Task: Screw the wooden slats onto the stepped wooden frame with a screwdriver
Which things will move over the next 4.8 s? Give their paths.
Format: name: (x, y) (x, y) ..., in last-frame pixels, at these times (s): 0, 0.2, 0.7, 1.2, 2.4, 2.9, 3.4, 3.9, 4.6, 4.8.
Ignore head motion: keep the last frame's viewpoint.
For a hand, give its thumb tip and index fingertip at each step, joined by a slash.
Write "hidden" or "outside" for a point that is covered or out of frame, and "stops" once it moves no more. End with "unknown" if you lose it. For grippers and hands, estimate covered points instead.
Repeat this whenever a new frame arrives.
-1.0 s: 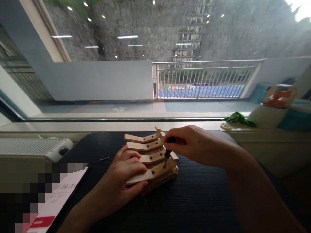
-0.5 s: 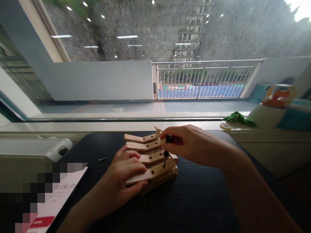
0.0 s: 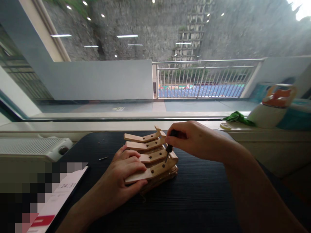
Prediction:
small black-handled screwdriver: (170, 146) (168, 148) (166, 150) (167, 149) (168, 150) (171, 150) (169, 151) (167, 152) (167, 150) (168, 149)
right hand: (166, 139)/(170, 144) (165, 142)/(171, 147) (164, 143)/(171, 149) (167, 144)/(162, 144) (169, 147)/(165, 148) (177, 147)/(171, 150) (174, 149)/(169, 153) (171, 150)/(165, 153) (169, 145)/(167, 148) (168, 143)/(172, 147)

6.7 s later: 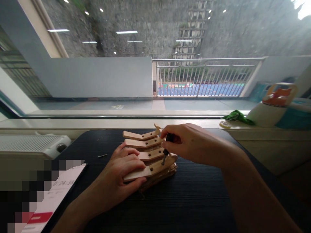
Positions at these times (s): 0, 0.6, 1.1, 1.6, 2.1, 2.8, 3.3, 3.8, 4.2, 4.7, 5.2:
right hand: (167, 142)/(165, 144) (167, 141)/(166, 142) (168, 138)/(169, 142) (169, 138)/(170, 144) (168, 141)/(162, 145) (167, 138)/(167, 144) (168, 141)/(165, 148) (168, 145)/(160, 148) (166, 142)/(165, 144) (166, 138)/(169, 145) (166, 142)/(168, 148)

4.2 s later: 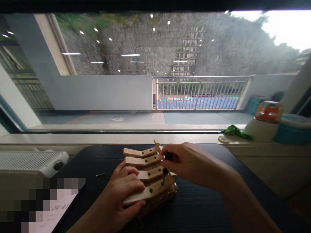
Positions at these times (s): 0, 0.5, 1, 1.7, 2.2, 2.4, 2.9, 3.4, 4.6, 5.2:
right hand: (166, 161)/(164, 163) (166, 157)/(169, 164) (166, 161)/(168, 168) (168, 158)/(170, 165) (167, 160)/(168, 166) (167, 160)/(167, 162) (167, 157)/(169, 160) (170, 158)/(166, 162) (169, 159)/(170, 167) (168, 161)/(166, 168)

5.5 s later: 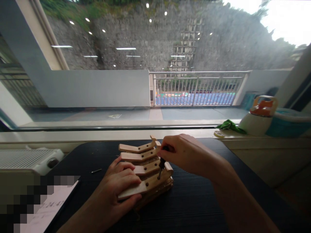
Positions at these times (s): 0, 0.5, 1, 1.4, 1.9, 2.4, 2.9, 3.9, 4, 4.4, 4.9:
right hand: (161, 151)/(168, 156) (161, 151)/(166, 158) (162, 155)/(160, 161) (161, 154)/(161, 156) (159, 153)/(166, 158) (164, 154)/(162, 160) (163, 158)/(158, 159) (155, 162)/(159, 165) (153, 161)/(157, 164) (161, 159)/(158, 160) (161, 158)/(158, 162)

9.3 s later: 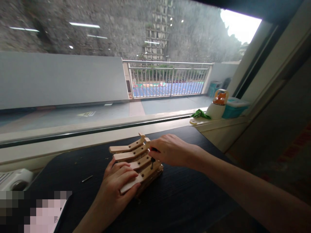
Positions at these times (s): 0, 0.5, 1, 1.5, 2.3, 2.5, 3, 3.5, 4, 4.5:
small black-handled screwdriver: (153, 158) (153, 158) (152, 161) (152, 160) (151, 164) (151, 164) (149, 166) (151, 163) stops
left hand: (137, 184)/(138, 178) (136, 184)/(138, 178) (137, 184)/(138, 178) (137, 185)/(138, 177) (133, 190)/(138, 184) (133, 190)/(138, 186) (134, 190)/(138, 182) stops
right hand: (150, 151)/(152, 151) (151, 153)/(152, 154) (147, 151)/(150, 154) (148, 151)/(152, 152) (157, 164)/(158, 168) (152, 164)/(156, 165) (152, 161)/(154, 168) (152, 163)/(152, 162) (159, 161)/(160, 163) (156, 160)/(158, 166)

